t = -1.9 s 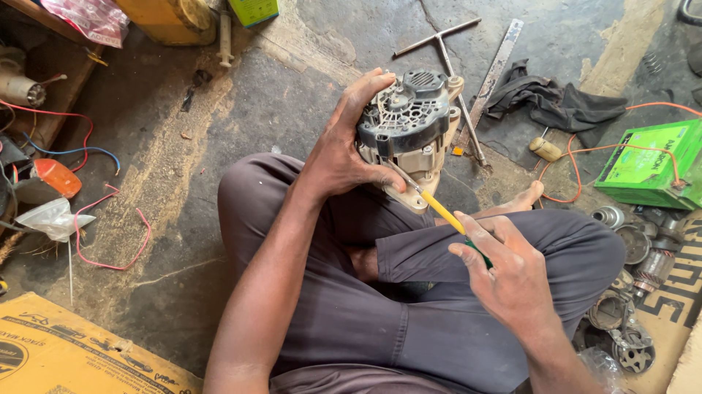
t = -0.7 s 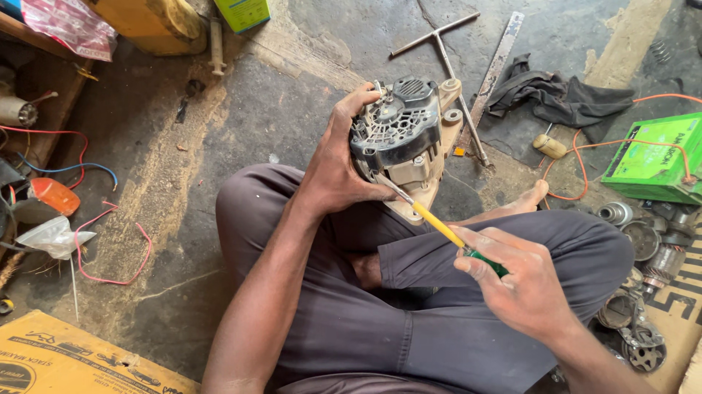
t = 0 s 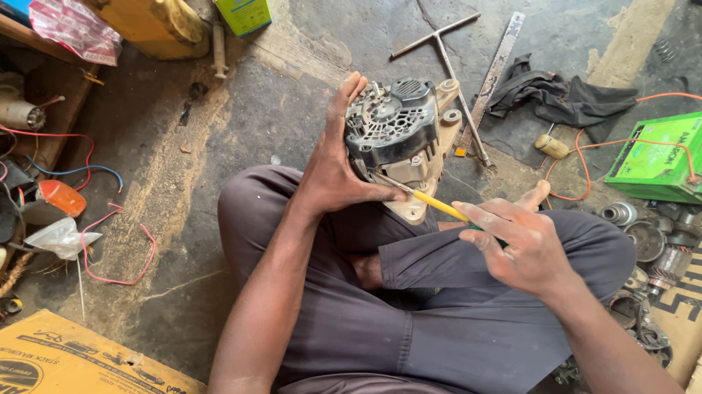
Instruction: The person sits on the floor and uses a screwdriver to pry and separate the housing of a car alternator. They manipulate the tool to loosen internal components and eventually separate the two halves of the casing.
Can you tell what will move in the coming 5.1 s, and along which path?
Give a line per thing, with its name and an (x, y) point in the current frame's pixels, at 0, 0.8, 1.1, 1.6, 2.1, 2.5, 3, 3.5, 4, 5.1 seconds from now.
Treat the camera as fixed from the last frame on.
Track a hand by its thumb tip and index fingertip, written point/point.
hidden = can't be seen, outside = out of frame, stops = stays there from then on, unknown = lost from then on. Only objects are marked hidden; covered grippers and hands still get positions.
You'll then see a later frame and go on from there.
metal alternator body: (415, 169) (417, 166) (421, 163) (430, 158) (430, 156) (429, 158) (426, 164) (420, 164) (419, 167) (426, 185)
black perforated alternator cover: (392, 120) (392, 122) (398, 120) (420, 117) (424, 115) (420, 115) (422, 121) (418, 120) (417, 121) (438, 132)
yellow and green screwdriver: (448, 209) (474, 158) (474, 155) (460, 156) (422, 185) (476, 195) (448, 213) (443, 206) (438, 212) (484, 110)
left hand: (404, 204)/(352, 78) (399, 145)/(344, 77) (402, 146)/(353, 87) (429, 178)/(444, 83) (415, 158)/(455, 92) (424, 163)/(443, 82) (424, 163)/(443, 84) (420, 163)/(440, 84) (418, 162)/(435, 84) (460, 174)/(439, 79)
right hand: (468, 234)/(463, 207) (419, 197)/(462, 119) (425, 193)/(453, 123) (424, 195)/(440, 148) (403, 207)/(440, 212) (466, 226)/(475, 203) (457, 236)/(436, 215) (446, 231)/(436, 207) (444, 237)/(426, 231) (452, 127)/(451, 111)

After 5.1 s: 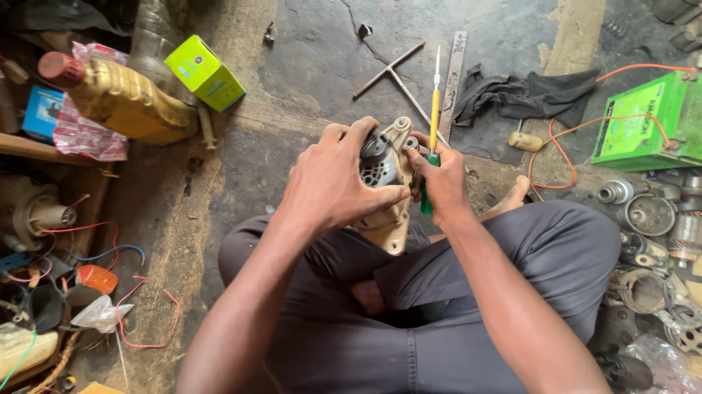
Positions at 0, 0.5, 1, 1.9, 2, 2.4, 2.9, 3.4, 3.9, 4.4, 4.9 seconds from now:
metal alternator body: (389, 210) (388, 209) (383, 209) (375, 217) (377, 216) (381, 214) (390, 209) (382, 210) (379, 211) (385, 205) (382, 204)
black perforated alternator cover: (376, 164) (375, 166) (370, 163) (356, 176) (356, 175) (357, 174) (356, 173) (352, 172) (351, 170) (353, 173) (343, 177)
yellow and green screwdriver: (434, 129) (434, 122) (456, 165) (414, 119) (412, 117) (402, 112) (381, 107) (348, 104) (323, 108) (301, 134) (295, 142)
left hand: (403, 197)/(368, 119) (389, 210)/(373, 116) (403, 182)/(340, 121) (349, 217)/(312, 158) (340, 228)/(307, 157) (353, 233)/(339, 127) (375, 218)/(317, 147) (380, 210)/(302, 151) (375, 205)/(280, 162) (368, 199)/(301, 192) (375, 216)/(299, 183)
right hand: (408, 151)/(407, 136) (408, 147)/(408, 136) (417, 188)/(413, 177) (398, 156)/(394, 155) (397, 154)/(393, 153) (389, 148)/(385, 148) (371, 146)/(370, 143) (355, 140)/(353, 142) (344, 138)/(339, 143) (324, 145)/(320, 145) (325, 154)/(318, 151)

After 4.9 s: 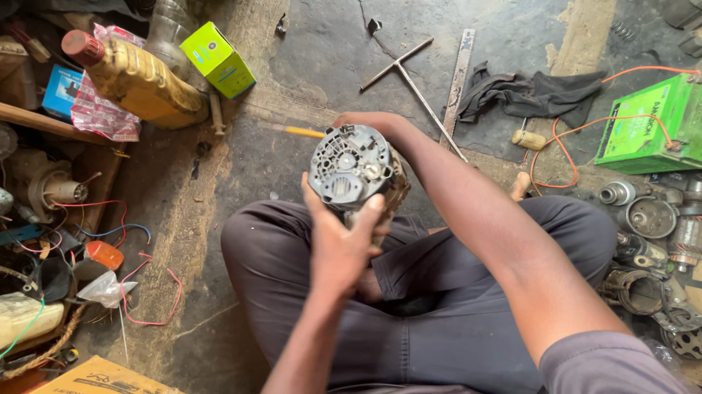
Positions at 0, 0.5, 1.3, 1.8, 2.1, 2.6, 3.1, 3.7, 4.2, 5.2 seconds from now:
black perforated alternator cover: (350, 165) (371, 162) (386, 157) (384, 158) (385, 156) (384, 153) (386, 155) (386, 153) stops
yellow and green screwdriver: (306, 132) (431, 100) (431, 240) (430, 234) (428, 231) (422, 229) (422, 228) stops
left hand: (377, 196)/(306, 164) (394, 210)/(341, 116) (394, 204)/(394, 114) (391, 205)/(391, 113) (395, 199)/(391, 112) (393, 195)/(389, 113) (396, 194)/(389, 115) (397, 191)/(390, 118) stops
right hand: (334, 145)/(328, 142) (427, 120)/(418, 126) (441, 266)/(426, 269) (439, 254)/(419, 254) (436, 252)/(419, 253) (429, 243)/(413, 261) (425, 243)/(417, 252) (424, 246)/(412, 270) (420, 243)/(411, 257) (420, 239)/(411, 254)

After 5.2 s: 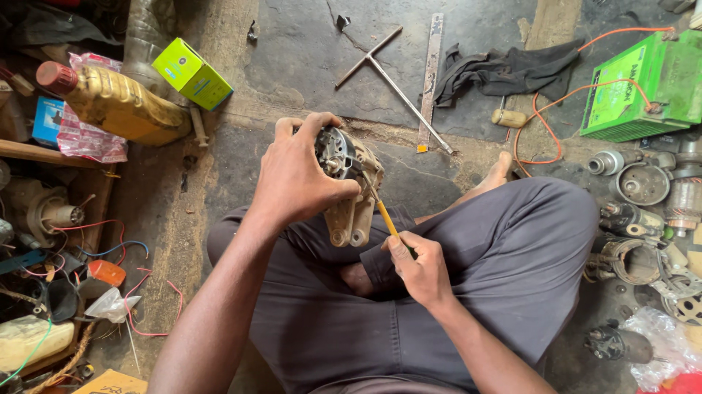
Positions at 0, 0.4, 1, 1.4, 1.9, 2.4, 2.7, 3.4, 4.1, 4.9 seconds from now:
yellow and green screwdriver: (389, 223) (388, 224) (388, 224) (391, 223) (423, 203) (428, 175) (427, 178) (436, 167) (426, 150) (454, 166)
left hand: (351, 190)/(333, 123) (350, 190)/(332, 123) (355, 193)/(329, 127) (353, 192)/(327, 129) (354, 198)/(330, 129) (353, 199)/(327, 130) (361, 199)/(331, 131) (355, 196)/(336, 132) (354, 204)/(331, 126) (356, 198)/(334, 128)
right hand: (391, 238)/(387, 253) (390, 239)/(385, 258) (395, 241)/(389, 264) (389, 236)/(393, 240) (432, 211)/(442, 207) (440, 185)/(449, 181) (441, 189)/(450, 188) (451, 175)/(460, 166) (473, 156)/(492, 150) (479, 177)/(485, 170)

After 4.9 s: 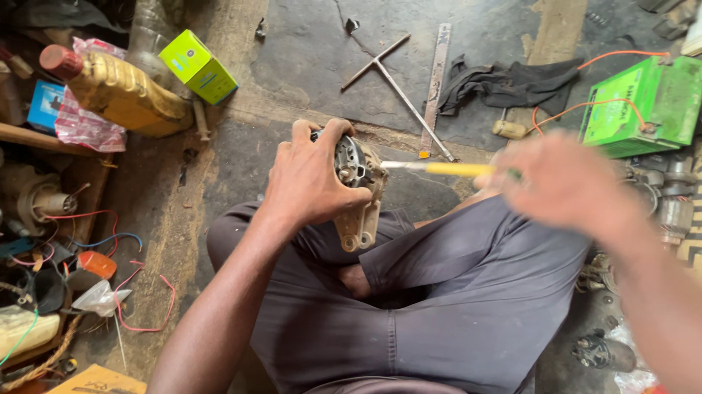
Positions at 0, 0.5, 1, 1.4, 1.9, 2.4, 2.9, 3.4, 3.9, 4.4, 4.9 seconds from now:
metal alternator body: (360, 193) (363, 195) (361, 195) (364, 189) (365, 188) (364, 203) (375, 201) (378, 210) (374, 208) (374, 199) (374, 199)
black perforated alternator cover: (347, 161) (352, 159) (350, 159) (349, 158) (347, 159) (323, 177) (335, 172) (343, 187) (349, 182) (347, 181) (329, 159)
yellow and green screwdriver: (463, 170) (413, 231) (403, 225) (405, 222) (424, 160) (419, 161) (428, 154) (426, 169) (434, 163) (420, 135) (414, 152)
left hand: (366, 195)/(347, 124) (367, 196)/(353, 124) (365, 195)/(349, 125) (365, 197)/(348, 122) (369, 194)/(345, 117) (326, 241)/(281, 133) (347, 225)/(272, 132) (342, 226)/(285, 147) (350, 228)/(290, 146) (366, 232)/(339, 132) (362, 209)/(309, 112)
right hand: (488, 181)/(493, 176) (419, 250)/(414, 265) (406, 241)/(403, 245) (410, 239)/(400, 252) (401, 174)/(395, 164) (383, 196)/(389, 162) (387, 191)/(392, 158) (392, 191)/(389, 181) (405, 188)/(405, 171) (428, 150)/(432, 146) (436, 175)/(434, 170)

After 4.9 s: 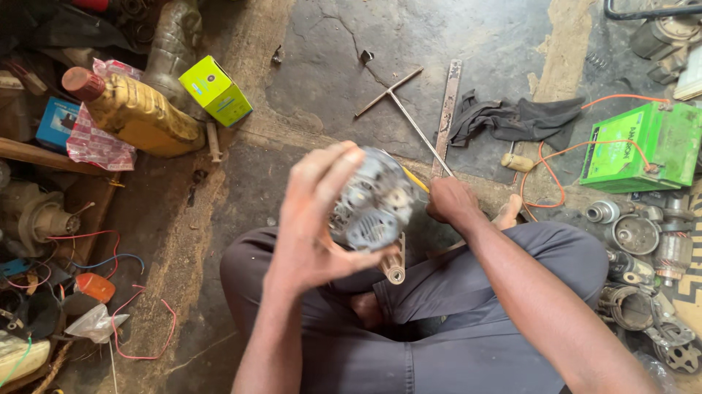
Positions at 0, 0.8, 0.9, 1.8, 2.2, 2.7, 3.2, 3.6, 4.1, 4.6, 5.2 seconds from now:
metal alternator body: (393, 252) (393, 252) (393, 252) (393, 252) (393, 252) (393, 252) (393, 252) (393, 252) (393, 252) (393, 252) (376, 234)
black perforated alternator cover: (370, 200) (280, 188) (280, 191) (157, 180) (274, 178) (269, 184) (269, 184) (269, 184) (280, 183) (293, 187) (273, 178)
yellow and green screwdriver: (417, 181) (442, 236) (445, 238) (447, 235) (450, 235) (448, 230) (446, 237) (437, 235) (421, 209) (409, 208) (409, 208)
small metal screw: hidden (216, 170) (216, 170) (216, 170) (216, 170) (216, 170) (208, 201) (261, 180) (314, 159) stops
left hand: (393, 248)/(354, 155) (222, 180)/(297, 158) (221, 186)/(294, 160) (125, 200)/(144, 162) (289, 212)/(278, 148) (209, 192)/(209, 188) (245, 204)/(242, 199) (294, 168)/(302, 156) (290, 169)/(267, 146) (296, 160)/(275, 143) (330, 189)/(329, 170)
right hand: (438, 204)/(435, 198) (440, 203)/(439, 207) (441, 205)/(441, 207) (441, 211)/(446, 202) (442, 205)/(445, 196) (440, 196)/(441, 183) (441, 199)/(443, 193) (434, 200)/(426, 186) (426, 202)/(423, 185) (407, 199)/(412, 172) (382, 241)/(382, 194)

